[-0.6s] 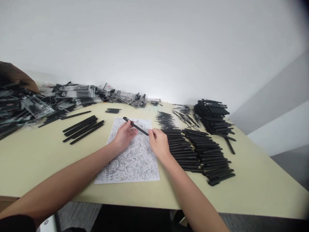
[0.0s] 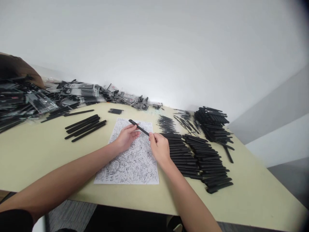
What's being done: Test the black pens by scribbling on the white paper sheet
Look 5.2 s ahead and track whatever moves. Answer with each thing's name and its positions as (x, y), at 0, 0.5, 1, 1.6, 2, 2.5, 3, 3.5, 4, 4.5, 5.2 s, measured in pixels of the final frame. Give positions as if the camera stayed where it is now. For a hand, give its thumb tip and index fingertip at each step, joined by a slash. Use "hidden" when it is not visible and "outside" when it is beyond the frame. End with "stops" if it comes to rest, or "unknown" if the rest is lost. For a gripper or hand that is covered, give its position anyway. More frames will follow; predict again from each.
right hand: (151, 133)/(150, 143) (152, 132)/(152, 143) (150, 133)/(151, 143) (146, 135)/(151, 134) (152, 131)/(154, 140) (154, 131)/(152, 141) (151, 133)/(150, 134) (151, 132)/(150, 138) (148, 134)/(150, 132) stops

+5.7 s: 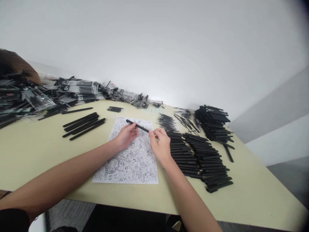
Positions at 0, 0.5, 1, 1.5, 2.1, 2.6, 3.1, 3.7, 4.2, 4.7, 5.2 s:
black pen: (139, 126) (139, 127) (140, 127) (140, 127) (142, 128) (141, 124) (142, 127) (135, 124) (127, 115) (111, 110) (105, 106)
left hand: (137, 123)/(136, 126) (137, 122)/(137, 126) (138, 122)/(136, 127) (138, 121)/(136, 127) (133, 118)/(131, 119) (133, 122)/(133, 117) (137, 129)/(138, 126) (134, 126)/(133, 123) (123, 117)/(124, 116) (107, 111)/(112, 112) (101, 108)/(105, 106)
right hand: (150, 132)/(150, 137) (151, 135)/(151, 134) (153, 135)/(151, 136) (152, 134)/(150, 136) (152, 134)/(152, 134) (153, 131)/(154, 132) (160, 128)/(159, 131) (164, 128)/(163, 125) stops

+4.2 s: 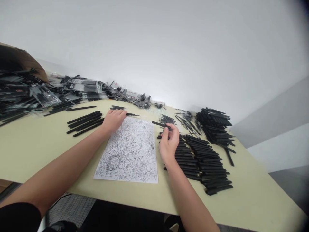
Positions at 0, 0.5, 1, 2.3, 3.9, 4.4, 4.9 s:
black pen: (129, 114) (114, 109) (109, 105) (106, 107) (110, 109) (116, 111) (124, 112)
black pen barrel: (162, 125) (160, 125) (160, 125) (159, 126) (159, 126) (172, 123) (180, 123)
left hand: (125, 116)/(126, 115) (110, 110)/(114, 111) (104, 106)/(109, 105) (100, 108)/(105, 108) (106, 109)/(110, 110) (111, 113)/(115, 114) (120, 113)/(124, 113)
right hand: (167, 129)/(166, 125) (166, 129)/(165, 125) (166, 129)/(165, 125) (165, 129)/(164, 125) (164, 129)/(163, 125) (178, 125)/(177, 124) (185, 125)/(185, 125)

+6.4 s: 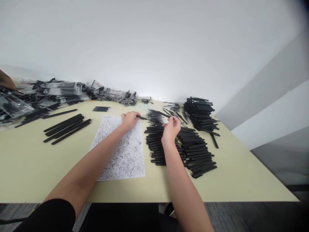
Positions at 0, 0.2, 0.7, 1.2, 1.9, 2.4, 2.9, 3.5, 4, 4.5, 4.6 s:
black pen barrel: (166, 116) (167, 116) (165, 118) (154, 121) stops
right hand: (171, 117)/(171, 117) (172, 117)/(171, 117) (169, 118)/(168, 117) (156, 123)/(155, 121) (156, 123)/(155, 121) (156, 123)/(155, 121) (157, 122)/(157, 121) (158, 123)/(158, 121) (157, 124)/(156, 121) (157, 123)/(156, 121) (159, 122)/(158, 120)

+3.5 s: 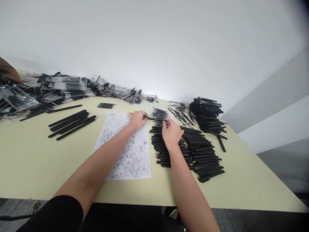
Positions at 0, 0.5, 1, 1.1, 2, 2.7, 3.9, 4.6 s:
black pen barrel: (161, 121) (160, 121) (159, 120) (161, 120) (159, 121) (176, 119) (176, 123) (174, 123)
right hand: (165, 123)/(164, 120) (163, 123)/(162, 120) (163, 122)/(162, 120) (165, 121)/(164, 119) (163, 123)/(162, 120) (180, 122)/(179, 120) (181, 125)/(179, 125) (179, 124)/(176, 124)

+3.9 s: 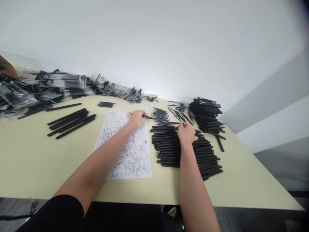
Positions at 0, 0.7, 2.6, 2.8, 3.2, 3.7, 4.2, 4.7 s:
black pen: (148, 117) (148, 117) (148, 112) (147, 110) (150, 114) (135, 112) (133, 130) (127, 127)
black pen barrel: (176, 123) (174, 123) (172, 118) (164, 118) hidden hidden hidden hidden
black pen cap: hidden hidden hidden hidden (149, 104) (139, 107) (139, 130) (149, 127)
left hand: (145, 117)/(147, 117) (145, 117)/(147, 117) (145, 113)/(146, 112) (144, 110)/(145, 108) (149, 103)/(147, 99) (137, 112)/(137, 116) (132, 132)/(135, 131) (129, 128)/(131, 129)
right hand: (182, 125)/(179, 125) (179, 124)/(176, 123) (178, 119)/(175, 119) (167, 121)/(166, 122) (151, 127)/(151, 129) (135, 132)/(139, 133) (136, 132)/(137, 129) (147, 127)/(150, 127)

